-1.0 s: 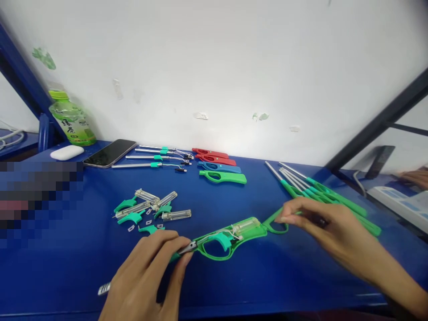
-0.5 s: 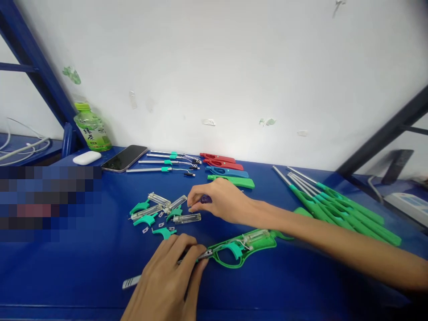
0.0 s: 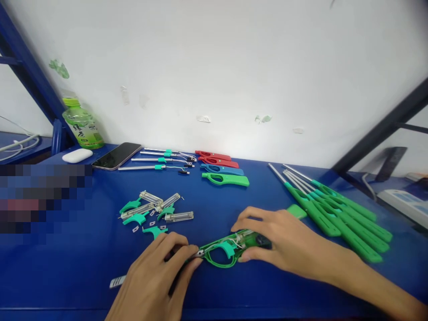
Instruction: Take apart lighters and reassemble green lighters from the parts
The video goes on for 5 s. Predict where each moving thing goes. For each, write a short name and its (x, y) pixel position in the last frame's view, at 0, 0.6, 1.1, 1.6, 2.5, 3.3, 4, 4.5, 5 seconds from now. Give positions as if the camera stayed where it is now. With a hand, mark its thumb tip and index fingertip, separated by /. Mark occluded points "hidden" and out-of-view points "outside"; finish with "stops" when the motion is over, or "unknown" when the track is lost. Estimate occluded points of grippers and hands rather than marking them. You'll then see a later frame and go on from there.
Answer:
green lighter shell, inner half: (235, 246) (240, 250) (238, 255) (235, 256) (236, 249) (236, 255) (233, 254) stops
teal lighter trigger: (225, 248) (227, 250) (227, 252) (182, 233) stops
clear fuel tank: (245, 235) (246, 239) (245, 245) (246, 243) (268, 230) (239, 240) (202, 224) stops
metal nozzle tube with teal collar: (157, 268) (141, 272) (151, 261) (176, 258) (152, 263) (137, 266) (163, 262) (190, 257) (156, 258)
dark-handled screwdriver: (264, 242) (280, 249) (280, 259) (282, 262) (309, 253) (281, 258) (230, 224) (278, 260) (277, 261)
left hand: (190, 256)/(200, 251) (199, 257)/(214, 243) (207, 252)/(218, 251) (174, 232)/(179, 227) (211, 243)/(228, 240) (202, 239)/(218, 243) (157, 217)/(166, 221) (179, 250)/(184, 263) (181, 250)/(188, 258)
right hand: (239, 257)/(233, 238) (253, 246)/(238, 238) (260, 247)/(241, 242) (275, 240)/(247, 239) (296, 237)/(267, 226) (265, 234)/(238, 234) (208, 223)/(204, 215) (249, 260)/(238, 242) (250, 257)/(237, 239)

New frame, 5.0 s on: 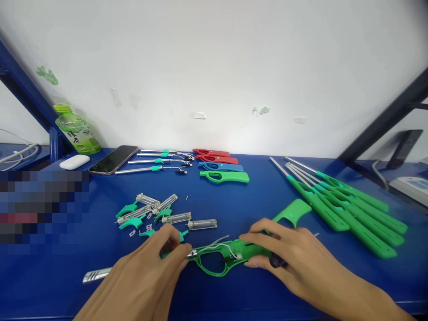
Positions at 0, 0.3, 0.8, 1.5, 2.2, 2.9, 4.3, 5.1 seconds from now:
green lighter shell, inner half: (232, 253) (233, 253) (235, 248) (229, 195) (225, 191) (225, 191) (223, 192) (226, 188)
green lighter shell cover: (291, 213) (291, 213) (291, 213) (291, 213) (295, 221) (225, 185) (223, 187) (226, 184)
metal nozzle tube with teal collar: (150, 263) (152, 260) (150, 222) (153, 167) (153, 170) (155, 172) stops
dark-handled screwdriver: (278, 260) (278, 260) (274, 258) hidden hidden hidden hidden (425, 244)
left hand: (176, 255)/(185, 261) (191, 254)/(197, 259) (198, 207)/(202, 214) (163, 163)/(160, 157) (156, 173)/(155, 167) (159, 175)/(157, 168) (159, 173)/(157, 166) (162, 167)/(155, 165)
right hand: (251, 257)/(237, 239) (251, 258)/(235, 239) (246, 254)/(236, 238) (240, 199)/(238, 191) (284, 231)/(278, 217) (226, 194)/(231, 182) (233, 195)/(232, 183) (316, 204)/(325, 209)

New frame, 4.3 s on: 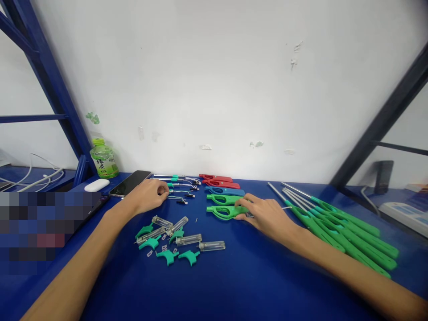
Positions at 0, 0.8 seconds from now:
right hand: (239, 218)/(237, 207) (315, 228)/(324, 232)

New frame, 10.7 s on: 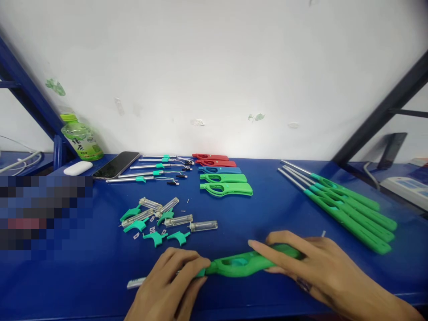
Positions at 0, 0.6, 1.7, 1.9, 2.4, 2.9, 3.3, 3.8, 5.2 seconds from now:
dark-handled screwdriver: (305, 284) (313, 304) (249, 297) (246, 291) (310, 266) (323, 270) (312, 287) (311, 284) (283, 296)
green lighter shell, inner half: (253, 267) (261, 274) (231, 275) (230, 273) (258, 277) (263, 275) (261, 277) (260, 275) (250, 283)
green lighter shell cover: (253, 260) (261, 266) (232, 269) (230, 267) (276, 239) (287, 220) stops
teal lighter trigger: (239, 262) (244, 270) hidden hidden (246, 273) (247, 272) (244, 275) (215, 248) (209, 251)
clear fuel tank: hidden hidden hidden hidden (268, 266) (276, 264) (270, 265) (271, 260) (237, 267)
metal nozzle tube with teal collar: (142, 283) (147, 279) (170, 278) (170, 277) (172, 277) (166, 275) (166, 278) (146, 285) hidden
left hand: (196, 271)/(208, 262) (204, 275)/(212, 256) (203, 271)/(209, 267) (203, 271)/(210, 267) (204, 271)/(212, 266) (219, 269)/(232, 261) (218, 268)/(231, 272) (208, 256)/(219, 243) unknown
right hand: (290, 251)/(251, 245) (293, 270)/(255, 261) (229, 275)/(224, 266) (230, 272)/(224, 265) (266, 242)/(257, 227) (281, 249)/(270, 240) (282, 266)/(265, 255) (293, 261)/(271, 254) (271, 250)/(242, 257)

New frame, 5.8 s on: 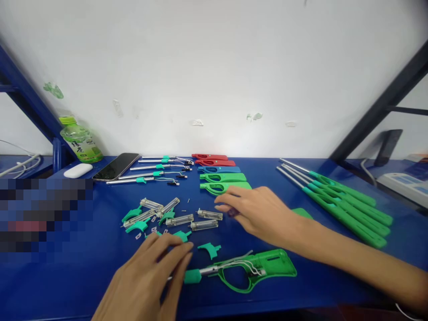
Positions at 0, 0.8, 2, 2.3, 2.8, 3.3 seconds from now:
dark-handled screwdriver: (233, 211) (302, 283) (306, 262) (286, 210) (292, 214) (299, 218)
green lighter shell, inner half: (257, 267) (255, 269) (258, 246) (253, 203) (239, 200) (239, 200)
green lighter shell cover: (301, 214) (301, 214) (301, 214) (301, 214) (287, 218) (279, 226)
metal nozzle tube with teal collar: (187, 277) (190, 274) (149, 177) (150, 180) (151, 184) (151, 185)
left hand: (189, 257)/(196, 245) (203, 271)/(218, 258) (152, 176)/(145, 176) (151, 184)/(149, 181) stops
right hand: (229, 209)/(219, 208) (278, 271)/(259, 253) (278, 252)/(266, 239) (267, 205)/(261, 200) (287, 218)/(282, 207) (284, 227)/(282, 220)

